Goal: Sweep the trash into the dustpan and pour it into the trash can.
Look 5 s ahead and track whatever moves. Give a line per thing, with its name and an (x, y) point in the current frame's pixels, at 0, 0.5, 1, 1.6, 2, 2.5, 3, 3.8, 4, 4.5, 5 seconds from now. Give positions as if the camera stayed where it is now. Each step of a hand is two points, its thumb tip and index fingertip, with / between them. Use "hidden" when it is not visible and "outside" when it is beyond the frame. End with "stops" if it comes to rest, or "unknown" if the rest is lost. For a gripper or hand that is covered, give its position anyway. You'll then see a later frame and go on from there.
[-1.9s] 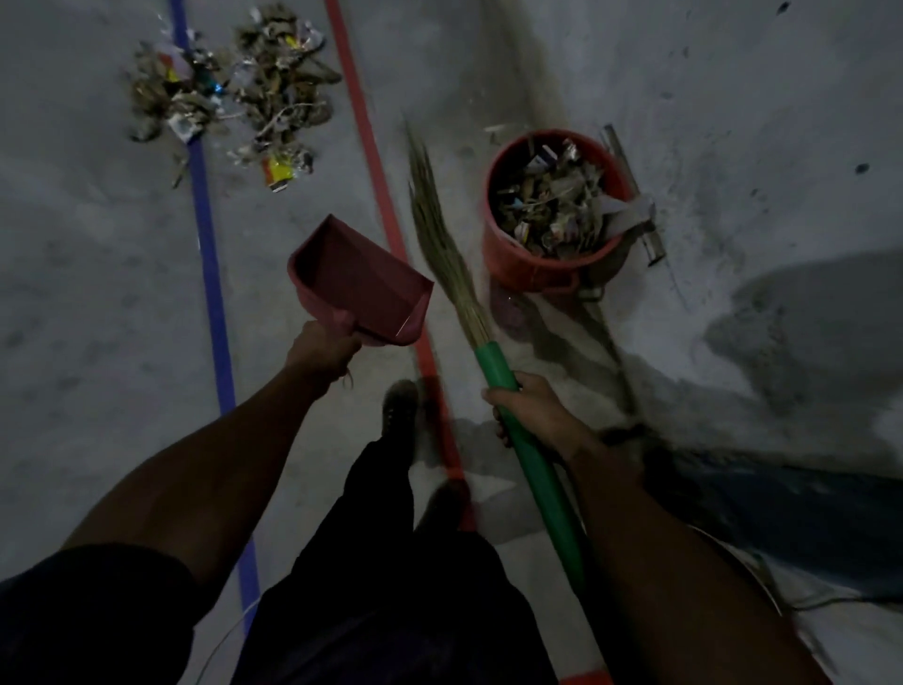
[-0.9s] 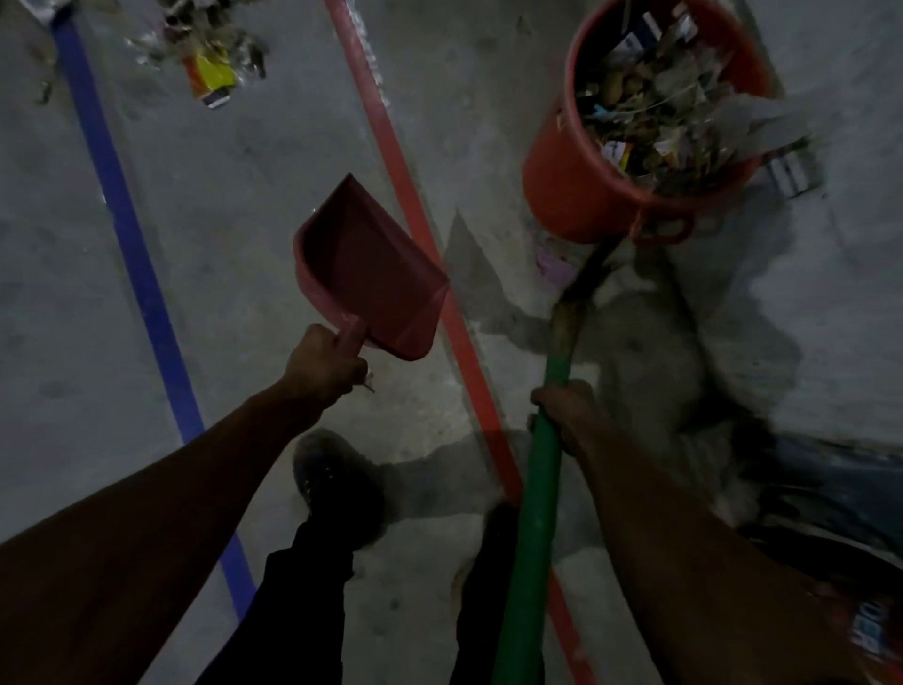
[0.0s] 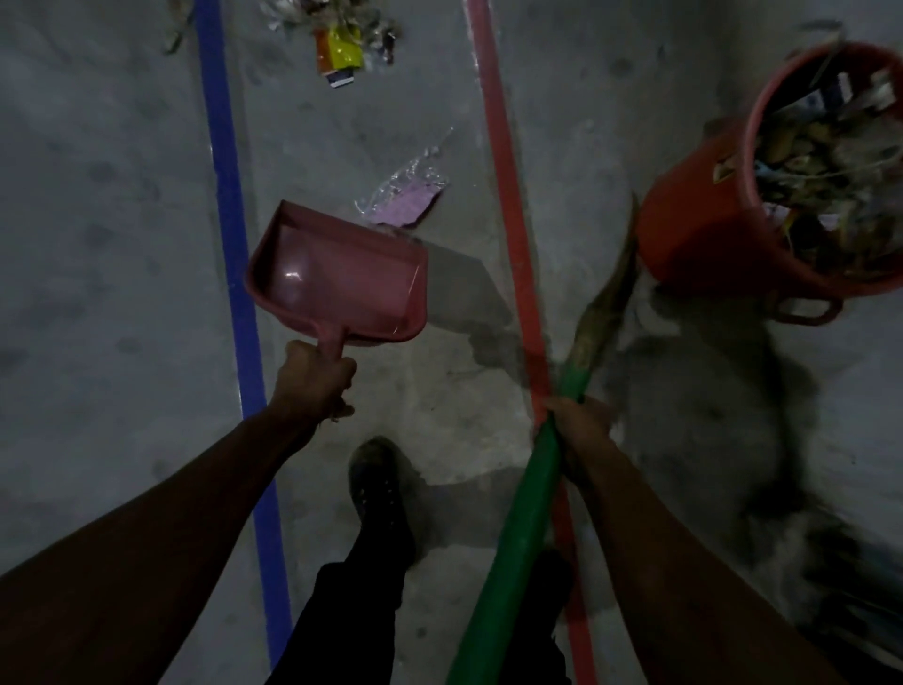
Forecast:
red plastic dustpan: (339, 277) (253, 272) (195, 260) (155, 215) (142, 156) (107, 35) (83, 10) (234, 111) (241, 87) (221, 66) (176, 16)
grass broom with green handle: (571, 384) (374, 275) (385, 351) (388, 231) (339, 179) outside outside (440, 73) (423, 6) (435, 34) outside
heap of cardboard scraps and wrappers: (336, 25) (336, 25) (336, 25) (336, 25) (336, 25) outside outside outside outside outside outside
pink and clear plastic wrapper: (404, 198) (404, 198) (404, 198) (404, 198) (404, 198) (404, 198) (404, 198) (317, 87) (314, 40) outside outside
left hand: (346, 370)/(329, 367) (273, 355)/(264, 360) (230, 343)/(222, 357) (190, 305)/(194, 324) (179, 241)/(187, 266) (153, 118)/(160, 147) (144, 108)/(145, 146) (278, 164)/(272, 176) (289, 148)/(278, 134) (285, 127)/(287, 141) (251, 90)/(249, 95)
right hand: (539, 408)/(551, 405) (353, 296)/(355, 287) (363, 388)/(369, 377) (365, 273)/(366, 271) (313, 196)/(321, 201) outside (368, 27)/outside (466, 88)/(457, 82) (442, 27)/(439, 17) (464, 62)/(457, 53) outside

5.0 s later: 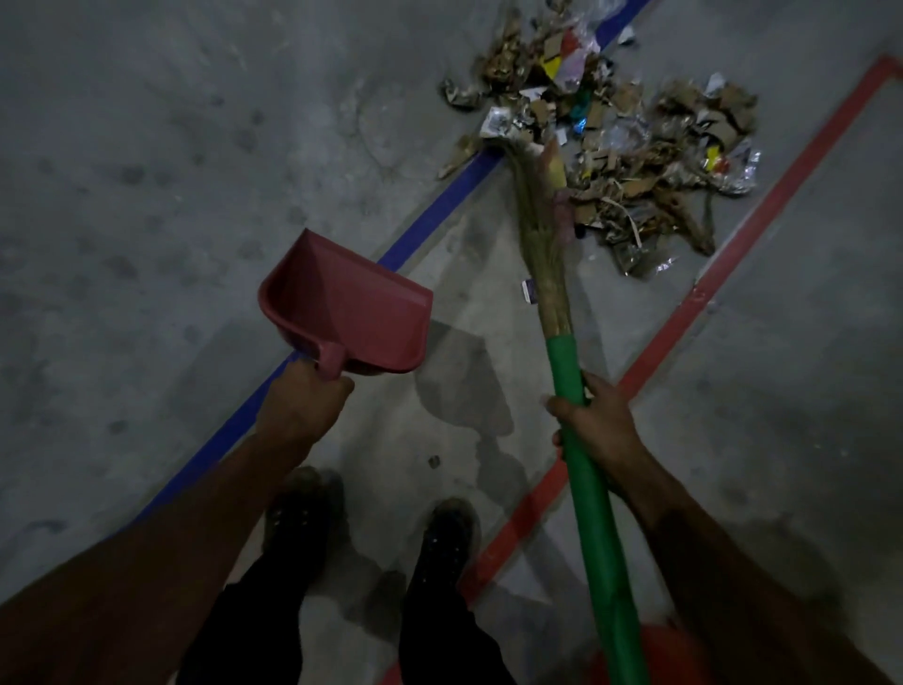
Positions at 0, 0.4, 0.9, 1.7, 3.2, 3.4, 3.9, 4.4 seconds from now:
red plastic dustpan: (346, 305) (333, 212) (327, 143) (326, 85) outside outside (385, 56) (392, 43)
grass broom with green handle: (563, 356) (446, 254) (479, 186) (475, 94) (590, 24) (555, 28) (482, 168) (504, 106)
heap of cardboard scraps and wrappers: (614, 141) (572, 87) (541, 28) (553, 23) outside outside (598, 42) (612, 47)
left hand: (344, 386)/(334, 395) (329, 272)/(313, 278) (309, 196)/(298, 197) (305, 139)/(295, 140) outside/(389, 1) (377, 15)/(371, 18) (348, 98)/(338, 99) (356, 94)/(345, 89)
right hand: (544, 400)/(559, 380) (439, 298)/(453, 289) (459, 211)/(466, 219) (461, 98)/(464, 116) (573, 40)/(559, 39) (531, 53)/(526, 55) (462, 191)/(474, 196) (485, 141)/(491, 135)

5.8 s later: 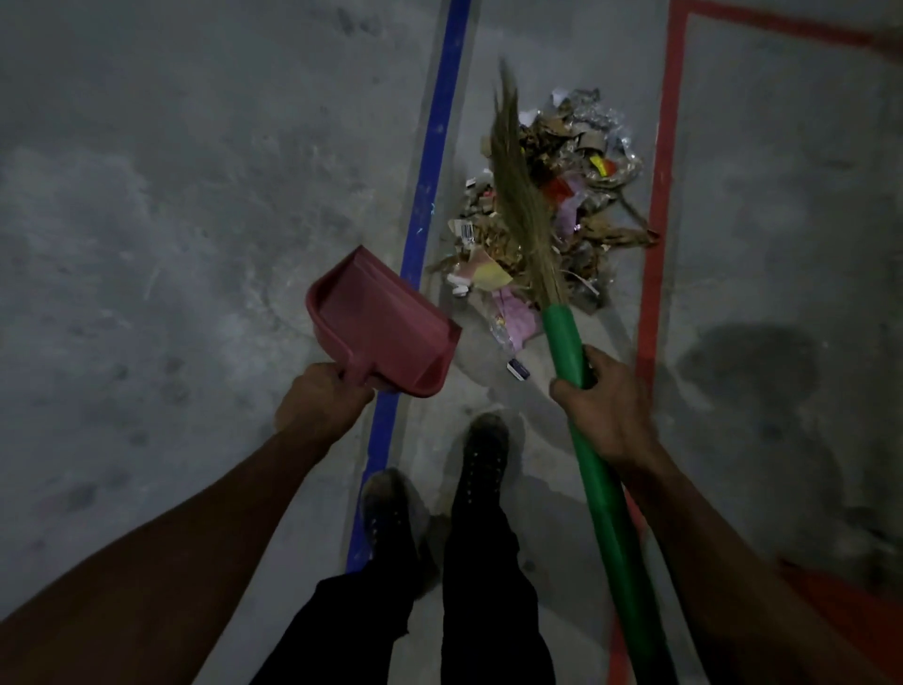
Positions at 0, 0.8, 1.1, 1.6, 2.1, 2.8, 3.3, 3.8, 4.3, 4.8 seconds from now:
red plastic dustpan: (381, 323) (451, 331) (469, 300) (488, 271) (502, 252) (500, 242) (508, 228) (517, 222) stops
grass broom with green handle: (562, 329) (601, 320) (612, 292) (604, 259) (612, 294) (626, 212) (598, 269) (638, 252) (610, 267) (590, 277)
heap of cardboard scraps and wrappers: (547, 205) (547, 205) (558, 215) (553, 208) (553, 204) (532, 216) (522, 210) (532, 210) (529, 204) (520, 198)
pink and clear plastic wrapper: (514, 316) (514, 316) (535, 308) hidden hidden hidden hidden hidden hidden hidden
left hand: (373, 380)/(357, 397) (429, 378)/(414, 391) (444, 337)/(427, 338) (465, 294)/(445, 296) (476, 280)/(453, 282) (462, 256)/(439, 258) (479, 241)/(457, 240) (484, 241)/(460, 238) (488, 235)/(466, 231) (488, 243)/(468, 238)
right hand: (552, 381)/(561, 369) (594, 368)/(613, 351) (601, 329)/(618, 318) (603, 284)/(612, 273) (609, 329)/(618, 313) (620, 232)/(633, 222) (596, 292)/(609, 272) (632, 274)/(645, 262) (608, 288)/(616, 279) (590, 297)/(599, 282)

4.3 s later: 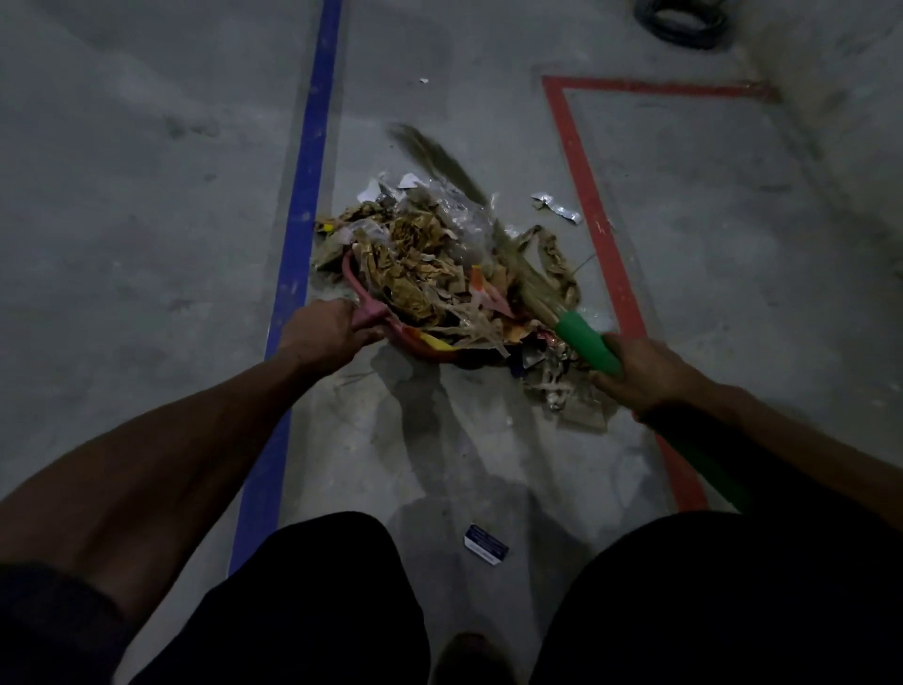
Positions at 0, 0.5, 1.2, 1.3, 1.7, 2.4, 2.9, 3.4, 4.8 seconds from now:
red plastic dustpan: (429, 294) (427, 299) outside hidden hidden hidden hidden hidden hidden
grass broom with green handle: (583, 336) (559, 358) hidden hidden hidden hidden hidden hidden hidden
heap of cardboard scraps and wrappers: (435, 273) (422, 271) outside outside hidden hidden hidden hidden hidden
right hand: (592, 369)/(599, 353) (569, 390)/(575, 363) unknown

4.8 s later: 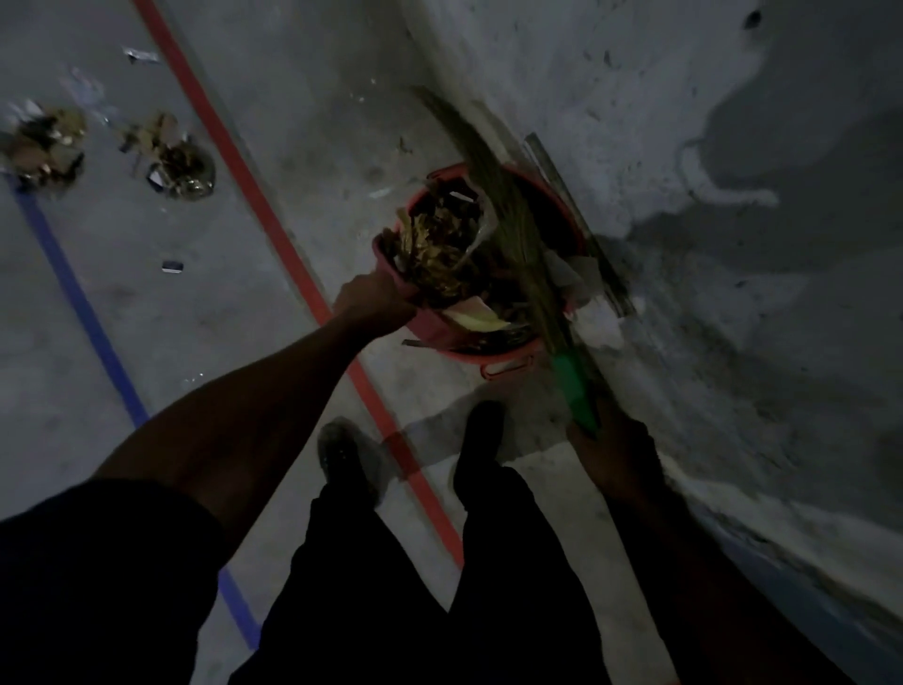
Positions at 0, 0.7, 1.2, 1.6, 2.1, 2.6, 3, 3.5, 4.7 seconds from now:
red plastic dustpan: (444, 275) (444, 288) (444, 296) (411, 308) (423, 298) (432, 290) (368, 342) (225, 458) outside
grass broom with green handle: (571, 381) (537, 409) (530, 391) (532, 391) (526, 392) (529, 383) (522, 400) (456, 512) outside
heap of cardboard scraps and wrappers: (451, 251) (478, 250) (496, 249) stops
right hand: (566, 422)/(594, 383) (539, 441)/(549, 413) (531, 414)/(543, 400) (532, 427)/(539, 418) (522, 412)/(537, 419) (526, 401)/(542, 410) (513, 416)/(530, 425) (434, 541)/(454, 542) outside

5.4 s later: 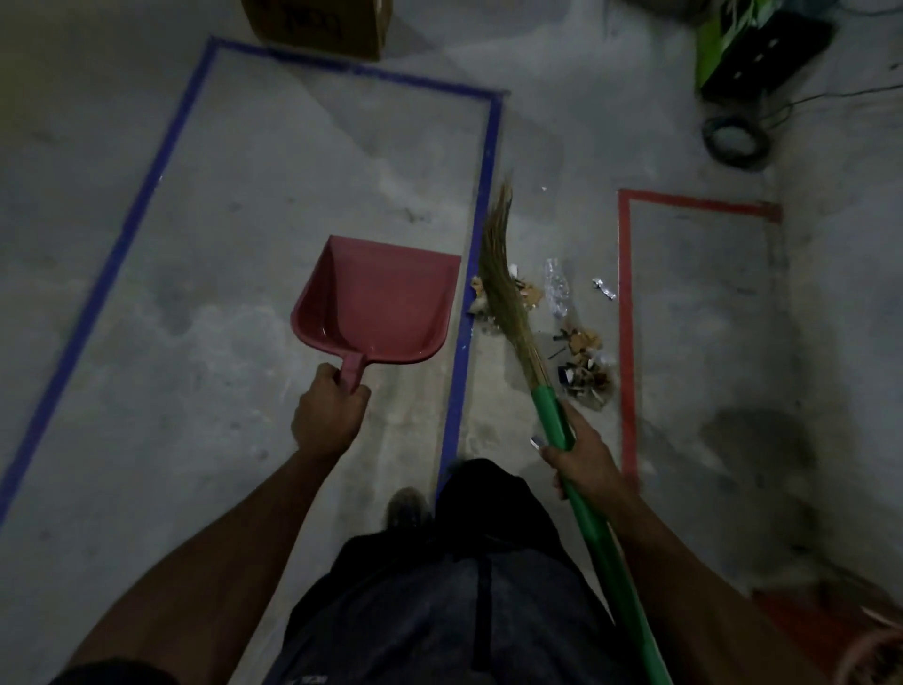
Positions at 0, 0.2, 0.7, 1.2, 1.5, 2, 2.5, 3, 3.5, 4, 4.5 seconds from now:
red plastic dustpan: (377, 301) (393, 234) (424, 136) (445, 171) (450, 201) (441, 208) (445, 221) (448, 229) (440, 241) (443, 191) (455, 172)
grass broom with green handle: (549, 410) (532, 341) (508, 241) (445, 264) (465, 310) (446, 290) (477, 352) (432, 368) (477, 378) (493, 241) (499, 188)
small clump of cardboard and paper scraps: (505, 299) (505, 299) (505, 299) (505, 299) (519, 292) (520, 273) (535, 301) (530, 308) (546, 334) (556, 335) (556, 335)
left hand: (363, 387)/(345, 388) (371, 306)/(354, 305) (393, 191)/(380, 185) (413, 203)/(407, 202) (419, 228)/(415, 225) (409, 235)/(403, 235) (410, 248)/(405, 245) (410, 254)/(405, 253) (405, 271)/(398, 271) (410, 224)/(406, 217) (425, 197)/(422, 191)
right hand: (539, 448)/(558, 398) (528, 373)/(539, 331) (496, 257)/(517, 238) (433, 268)/(445, 265) (452, 311)/(465, 311) (430, 297)/(452, 291) (466, 352)/(474, 354) (421, 370)/(439, 371) (464, 385)/(485, 381) (476, 251)/(490, 238) (489, 189)/(494, 194)

